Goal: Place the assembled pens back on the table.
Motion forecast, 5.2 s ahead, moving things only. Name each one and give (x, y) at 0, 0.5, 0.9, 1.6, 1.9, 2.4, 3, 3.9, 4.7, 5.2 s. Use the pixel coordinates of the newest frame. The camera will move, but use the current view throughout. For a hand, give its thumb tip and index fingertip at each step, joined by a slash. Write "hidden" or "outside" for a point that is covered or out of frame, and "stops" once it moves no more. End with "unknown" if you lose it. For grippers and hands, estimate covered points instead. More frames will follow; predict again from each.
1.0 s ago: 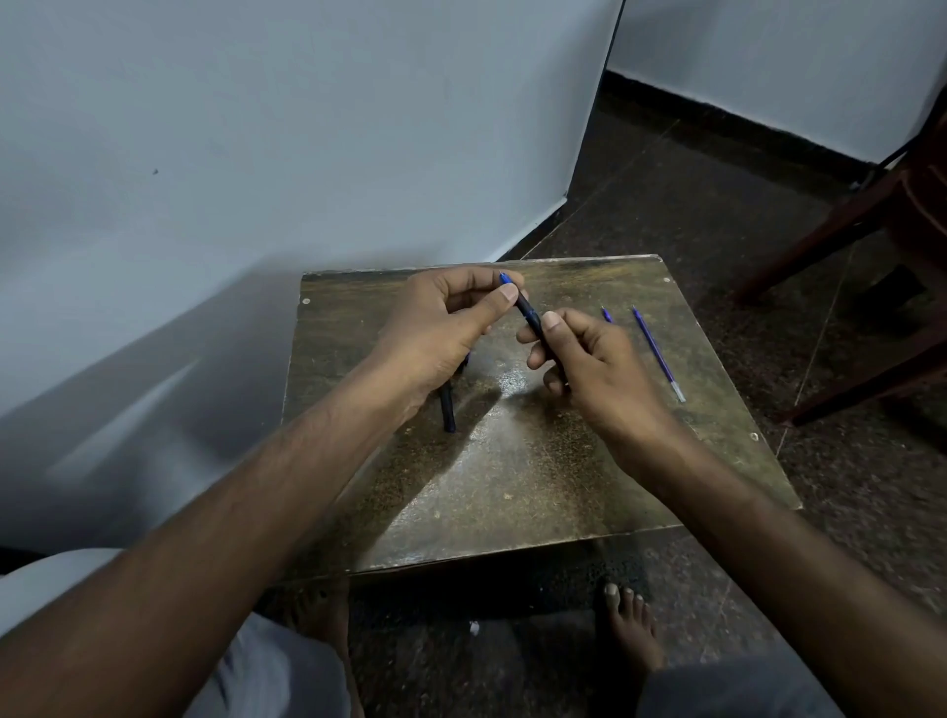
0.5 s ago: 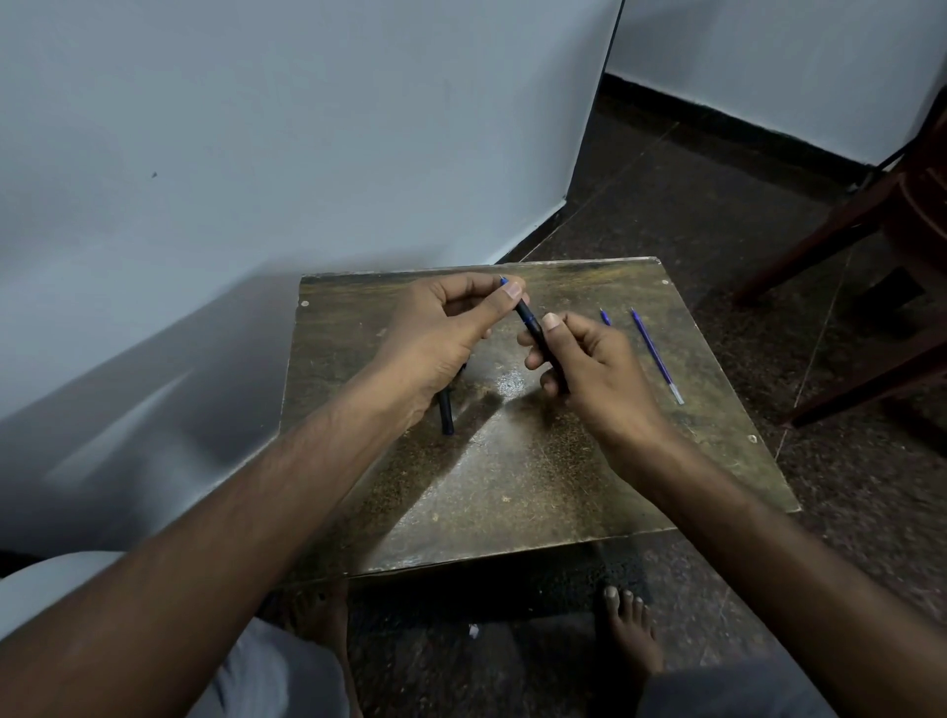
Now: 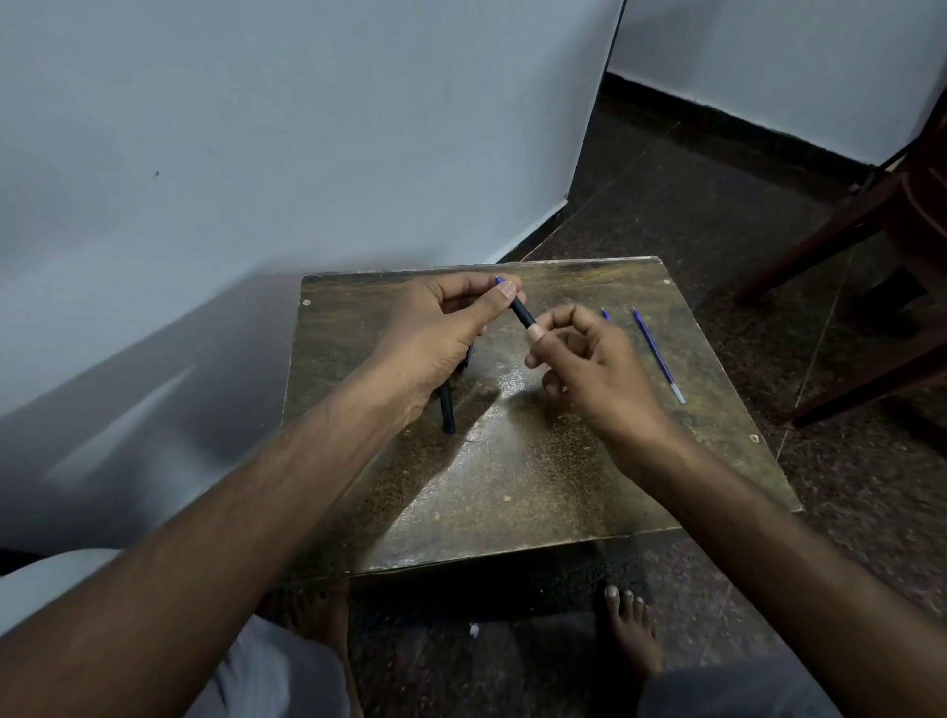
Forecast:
black pen with blue tip: (531, 326) (531, 324) (548, 351) (547, 361) (529, 381) (528, 373) (537, 349) (496, 370) (480, 373) (485, 372)
black and blue pen cap: (465, 358) (465, 358) (465, 358) (497, 305) (479, 286) (501, 310) (517, 315) (484, 322) (469, 328) (476, 329)
capped black pen: (445, 400) (445, 400) (445, 400) (445, 400) (445, 400) (445, 400) (445, 400) (442, 374) (456, 375) (460, 376)
blue pen refill: (658, 355) (658, 355) (658, 355) (658, 355) (658, 355) (658, 355) (658, 355) (658, 355) (658, 355) (635, 341)
left hand: (507, 284)/(510, 288) (506, 289)/(518, 290) (497, 292)/(480, 296) (499, 272)/(492, 281) (471, 255)/(464, 258) (502, 276)/(485, 283) (519, 307)/(497, 302) (447, 320)/(418, 320) (469, 346)/(450, 360) (470, 396)/(452, 304)
right hand: (534, 329)/(533, 337) (540, 328)/(515, 349) (544, 325)/(519, 352) (545, 339)/(522, 358) (518, 362)/(509, 379) (518, 355)/(510, 371) (537, 344)/(534, 355) (485, 359)/(499, 362) (479, 345)/(485, 354) (551, 320)/(566, 304)

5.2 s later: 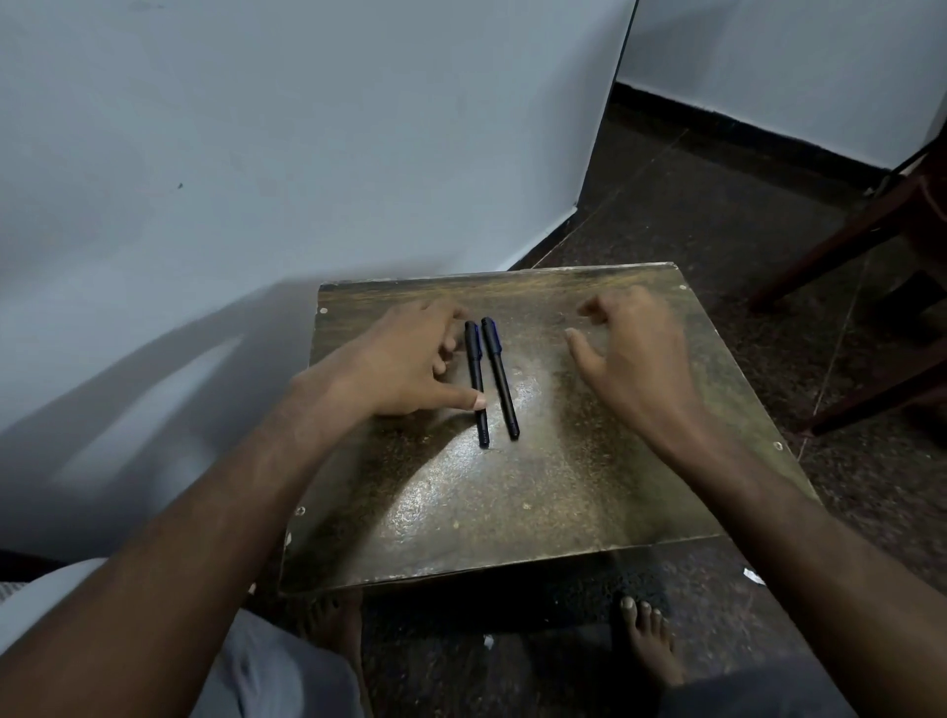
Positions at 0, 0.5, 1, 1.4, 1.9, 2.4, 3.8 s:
blue pen refill: (640, 340) (628, 335) (621, 335) (605, 324) (619, 343) hidden (547, 375)
blue pen refill: (654, 347) (633, 334) (626, 334) (627, 336) (630, 341) hidden (557, 377)
left hand: (488, 403)/(468, 311) (490, 400)/(466, 312) (489, 394)/(466, 312) (471, 351)/(457, 310) (475, 371)/(447, 312) stops
right hand: (568, 327)/(583, 311) (654, 358)/(654, 368) (640, 354)/(635, 351) (607, 331)/(624, 309) (609, 353)/(653, 314) (562, 360)/(591, 306) (550, 335)/(556, 350)

